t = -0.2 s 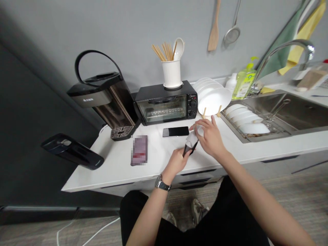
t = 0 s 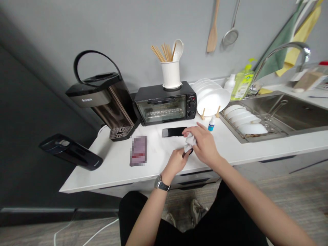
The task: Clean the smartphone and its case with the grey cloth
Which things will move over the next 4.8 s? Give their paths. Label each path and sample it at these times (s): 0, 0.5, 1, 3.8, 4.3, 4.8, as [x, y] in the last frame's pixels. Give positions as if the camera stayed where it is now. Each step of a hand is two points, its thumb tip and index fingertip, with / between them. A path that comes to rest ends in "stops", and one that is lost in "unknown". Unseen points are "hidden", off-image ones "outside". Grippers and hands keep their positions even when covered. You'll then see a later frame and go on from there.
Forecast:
grey cloth: [190, 141] [184, 153] [183, 149] [184, 146] [204, 145] [200, 141]
left hand: [189, 151]/[191, 154] [187, 152]/[190, 155] [188, 152]/[191, 155] [188, 151]/[189, 155] [184, 151]/[185, 147] [184, 153]/[187, 150]
right hand: [189, 137]/[183, 135] [184, 146]/[177, 142] [186, 140]/[177, 136] [182, 138]/[173, 136] [204, 132]/[197, 140] [198, 138]/[193, 131]

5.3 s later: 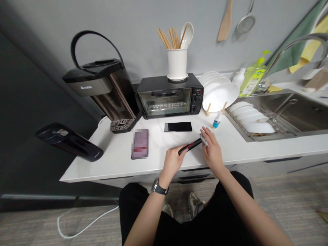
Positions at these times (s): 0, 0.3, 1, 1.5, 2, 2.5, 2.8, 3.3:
grey cloth: [204, 140] [184, 149] [183, 149] [197, 137] [208, 134] [188, 149] [199, 139] [207, 137]
left hand: [187, 148]/[190, 145] [182, 152]/[186, 152] [180, 151]/[185, 153] [184, 150]/[189, 147] [187, 148]/[190, 145] [182, 151]/[187, 152] [185, 149]/[189, 147] [188, 148]/[191, 145]
right hand: [204, 144]/[200, 129] [185, 158]/[175, 144] [179, 158]/[172, 146] [190, 152]/[183, 137] [204, 140]/[197, 131] [188, 155]/[181, 141] [194, 149]/[188, 136] [204, 143]/[198, 131]

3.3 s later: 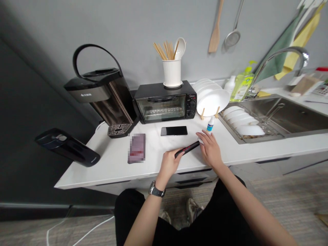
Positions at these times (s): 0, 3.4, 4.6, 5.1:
grey cloth: [201, 140] [186, 148] [194, 143] [190, 145]
right hand: [199, 146]/[193, 134] [185, 156]/[177, 143] [193, 148]/[186, 138] [187, 153]/[179, 141]

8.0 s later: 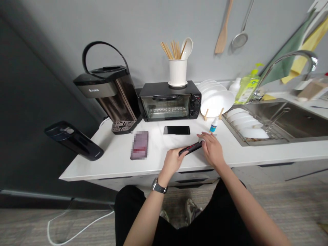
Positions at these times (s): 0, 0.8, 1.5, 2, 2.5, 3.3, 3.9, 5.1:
dark grey smartphone with camera bump: [192, 148] [193, 146] [193, 145] [193, 145] [194, 145] [195, 142] hidden [185, 151]
grey cloth: [202, 139] [181, 148] [187, 147] [188, 147] [186, 150] [207, 133] [199, 133] [206, 146]
left hand: [187, 151]/[190, 149] [180, 154]/[184, 152] [180, 155]/[184, 153] [180, 153]/[184, 155] [181, 155]/[184, 153] [193, 143]/[197, 141] [187, 143]/[191, 144] [186, 159]/[183, 141]
right hand: [200, 144]/[193, 137] [174, 163]/[165, 152] [178, 158]/[171, 146] [176, 157]/[169, 148] [178, 158]/[170, 148] [211, 131]/[197, 133] [189, 144]/[180, 133] [207, 145]/[206, 140]

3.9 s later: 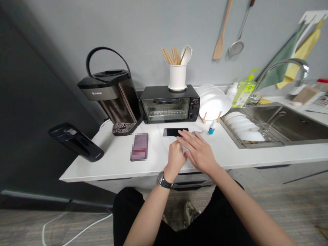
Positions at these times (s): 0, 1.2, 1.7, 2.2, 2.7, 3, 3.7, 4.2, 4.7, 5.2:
grey cloth: [197, 135] [205, 148] [192, 147] [184, 149] [190, 149] [175, 150] [176, 152] [187, 150] [196, 146] [174, 155]
left hand: [186, 145]/[190, 145] [185, 161]/[182, 143] [180, 162]/[178, 147] [179, 164]/[175, 142] [180, 164]/[177, 143] [177, 162]/[178, 143] [179, 163]/[177, 143] [178, 161]/[177, 142] [179, 163]/[178, 142] [177, 161]/[176, 141]
right hand: [188, 145]/[180, 134] [205, 147]/[205, 142] [200, 150]/[194, 146] [185, 159]/[176, 150] [192, 151]/[188, 150] [174, 155]/[173, 157] [179, 158]/[174, 152] [184, 156]/[183, 146] [197, 158]/[192, 147] [183, 167]/[174, 156]

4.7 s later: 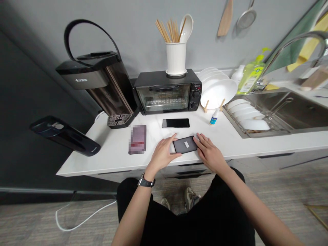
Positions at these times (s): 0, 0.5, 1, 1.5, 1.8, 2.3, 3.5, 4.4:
grey cloth: [197, 137] [174, 147] [179, 145] [184, 142] [187, 141] [188, 140] [196, 139] [181, 143]
right hand: [199, 149]/[193, 139] [183, 159]/[174, 148] [185, 147]/[181, 135] [203, 148]/[195, 136] [182, 145]/[177, 135] [188, 145]/[185, 138] [196, 146]/[192, 137] [178, 150]/[174, 142]

